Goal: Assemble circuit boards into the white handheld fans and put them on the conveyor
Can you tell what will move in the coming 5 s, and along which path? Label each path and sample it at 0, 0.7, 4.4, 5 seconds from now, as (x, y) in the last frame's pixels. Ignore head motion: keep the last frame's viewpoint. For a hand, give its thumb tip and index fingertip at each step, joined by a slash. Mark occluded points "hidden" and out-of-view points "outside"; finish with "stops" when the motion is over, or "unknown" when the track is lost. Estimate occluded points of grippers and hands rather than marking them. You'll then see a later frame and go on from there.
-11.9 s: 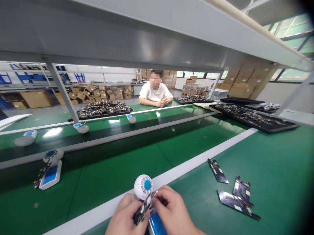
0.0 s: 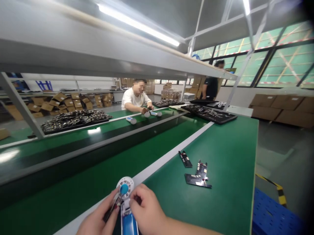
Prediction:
white handheld fan with blue battery: (128, 209) (126, 228) (130, 214) (132, 216)
black circuit board: (115, 202) (119, 219) (129, 213) (128, 217)
left hand: (119, 204)/(119, 191) (123, 214)/(128, 206) (116, 230)/(127, 205) (127, 223)/(133, 202)
right hand: (135, 200)/(131, 203) (132, 212)/(131, 218) unknown

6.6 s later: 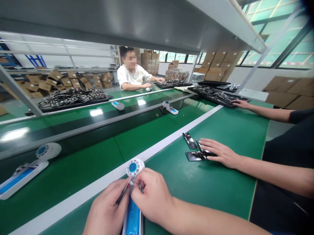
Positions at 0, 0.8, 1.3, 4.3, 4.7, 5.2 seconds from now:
white handheld fan with blue battery: (134, 198) (135, 197) (134, 197) (139, 179) (139, 184) (138, 189)
black circuit board: (123, 191) (126, 191) (127, 189) (123, 185) (126, 184) (121, 187)
left hand: (130, 191)/(134, 179) (131, 193)/(136, 180) (127, 195)/(138, 183) (130, 196)/(132, 176) (123, 195)/(133, 178) (130, 184)/(135, 177)
right hand: (138, 188)/(139, 190) (139, 188)/(138, 191) (137, 186)/(138, 193) (140, 178)/(137, 173) (139, 172)/(136, 175) (138, 181)/(135, 185)

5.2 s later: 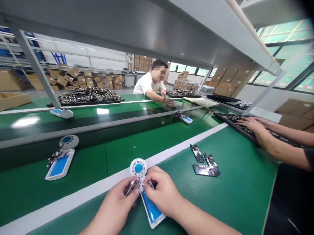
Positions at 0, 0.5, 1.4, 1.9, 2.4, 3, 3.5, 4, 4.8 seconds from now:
white handheld fan with blue battery: (146, 193) (143, 199) (144, 199) (140, 172) (143, 197) (141, 204) (144, 204) (143, 203) (82, 154)
black circuit board: (131, 187) (135, 191) (140, 189) (142, 191) (143, 192) (138, 197) (142, 197) (138, 193) (82, 158)
left hand: (140, 186)/(144, 180) (140, 193)/(144, 181) (138, 199)/(148, 185) unknown
right hand: (147, 185)/(144, 188) (149, 189)/(147, 193) (148, 187)/(148, 197) (140, 177)/(141, 183) (138, 195)/(140, 185) (136, 199)/(139, 194) (137, 201)/(141, 196) (139, 199)/(139, 187) (137, 144)/(136, 139)

